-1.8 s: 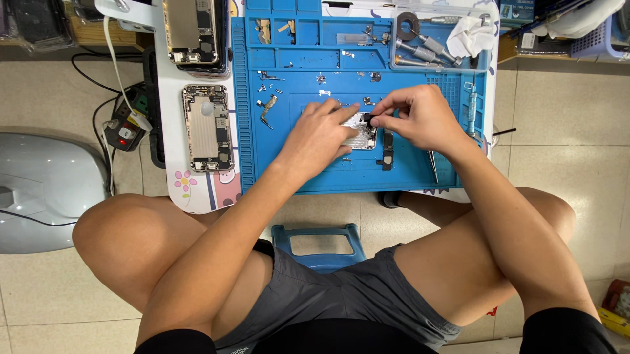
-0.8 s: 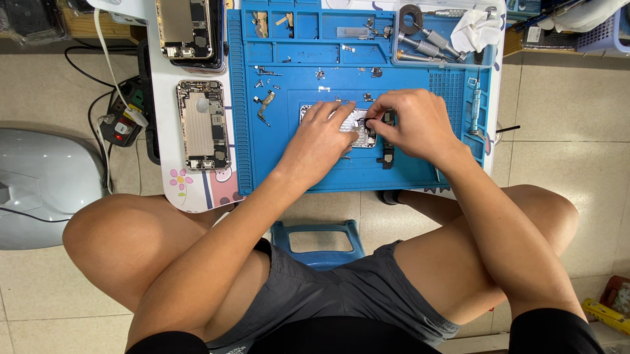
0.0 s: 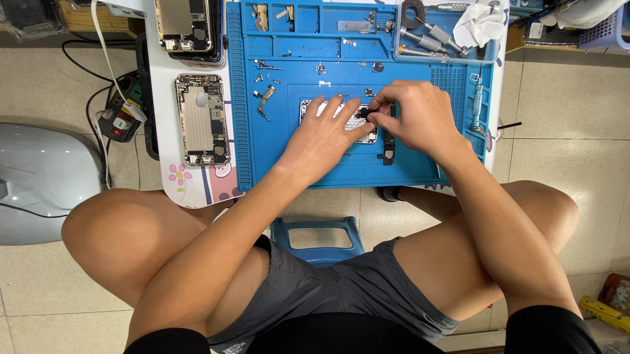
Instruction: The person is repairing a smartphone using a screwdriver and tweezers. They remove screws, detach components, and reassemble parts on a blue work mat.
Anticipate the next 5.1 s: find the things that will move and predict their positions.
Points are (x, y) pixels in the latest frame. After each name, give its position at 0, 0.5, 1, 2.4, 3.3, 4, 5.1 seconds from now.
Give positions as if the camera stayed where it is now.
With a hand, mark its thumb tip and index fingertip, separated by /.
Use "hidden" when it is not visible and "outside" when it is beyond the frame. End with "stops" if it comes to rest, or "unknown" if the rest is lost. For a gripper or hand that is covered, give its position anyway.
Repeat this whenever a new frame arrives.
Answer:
left hand: (349, 140)/(362, 129) (347, 134)/(363, 130) (347, 140)/(362, 129) (347, 140)/(364, 119) (343, 140)/(369, 113) (347, 141)/(368, 117) (349, 142)/(357, 128)
right hand: (376, 114)/(376, 111) (386, 122)/(384, 115) (385, 119)/(384, 118) (385, 120)/(380, 107) (389, 119)/(380, 108) (383, 110)/(381, 111) (377, 120)/(382, 110)

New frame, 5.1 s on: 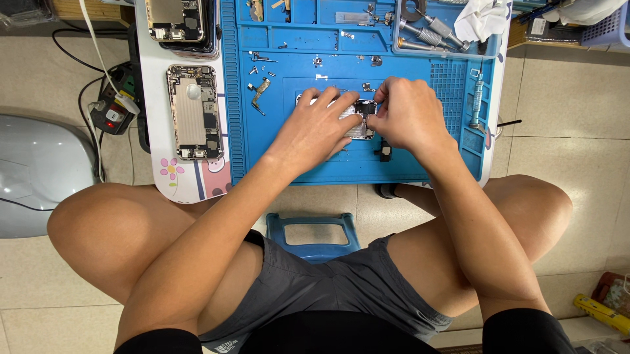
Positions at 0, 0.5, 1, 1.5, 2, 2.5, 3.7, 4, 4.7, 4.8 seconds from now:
left hand: (346, 138)/(354, 124) (346, 137)/(360, 117) (347, 137)/(359, 118) (346, 139)/(357, 119) (346, 138)/(354, 110) (349, 139)/(358, 108) (350, 138)/(365, 108) (349, 137)/(360, 112) stops

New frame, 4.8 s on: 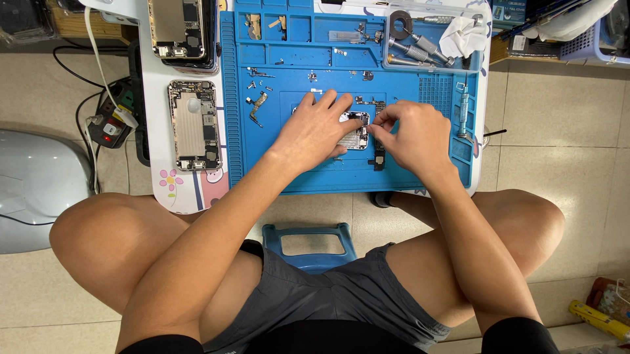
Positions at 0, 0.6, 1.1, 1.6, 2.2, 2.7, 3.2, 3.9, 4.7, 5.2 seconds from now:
blue precision screwdriver: (464, 110) (464, 110) (464, 110) (464, 110) (464, 110) (464, 110) (464, 110) (461, 109) (458, 108) (495, 112)
left hand: (345, 148)/(354, 126) (343, 147)/(355, 126) (342, 148)/(352, 121) (342, 148)/(351, 136) (341, 148)/(348, 140) (343, 148)/(356, 126) (343, 148)/(362, 120) (342, 147)/(363, 118) (343, 147)/(365, 112) (338, 138)/(342, 129)
right hand: (379, 126)/(379, 125) (376, 127)/(377, 132) (378, 126)/(378, 131) (377, 126)/(378, 133) (372, 126)/(374, 133) (376, 127)/(375, 135) (375, 128)/(375, 133) (397, 116)/(396, 114) (458, 109)/(463, 112) (479, 110)/(485, 95)

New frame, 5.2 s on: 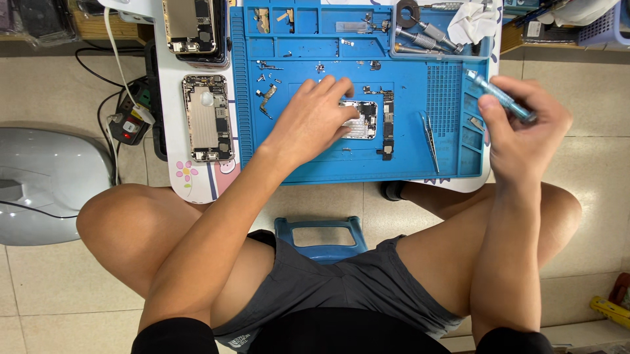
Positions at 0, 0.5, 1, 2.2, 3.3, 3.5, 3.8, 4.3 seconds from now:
blue precision screwdriver: (500, 96) (488, 103) (478, 104) (447, 143) (452, 140) (457, 134) (457, 136) (463, 141)
tiny screw: hidden hidden hidden (382, 131) (386, 131) (392, 129) (394, 134) (397, 142)
left hand: (344, 128)/(348, 119) (334, 155)/(339, 165) (343, 155)/(345, 165) (369, 125)/(377, 130) (373, 126)/(385, 129) (389, 134)/(396, 125) (397, 143)/(398, 129) (401, 145)/(402, 135)
right hand: (484, 95)/(491, 80) (488, 96)/(475, 99) (476, 99)/(464, 100) (415, 137)/(419, 137) (426, 134)/(428, 132) (438, 128)/(435, 128) (441, 132)/(438, 131) (442, 137)/(441, 136)

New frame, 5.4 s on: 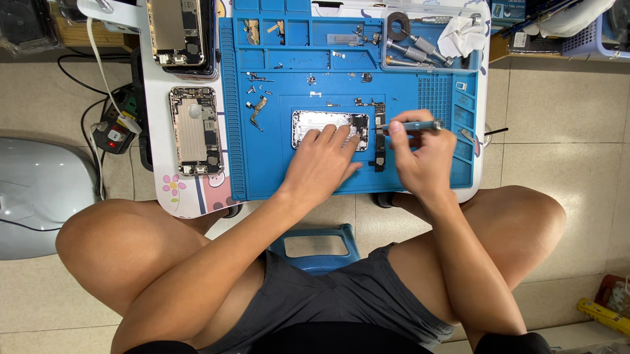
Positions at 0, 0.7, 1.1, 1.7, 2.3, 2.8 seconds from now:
blue precision screwdriver: (412, 127) (394, 127) (391, 127) (389, 128) (383, 133) (379, 134)
right hand: (394, 122)/(394, 123) (380, 127)/(382, 129) (377, 126)/(379, 128) (374, 128)/(376, 129) (368, 130)/(367, 119) (379, 132)/(377, 126)

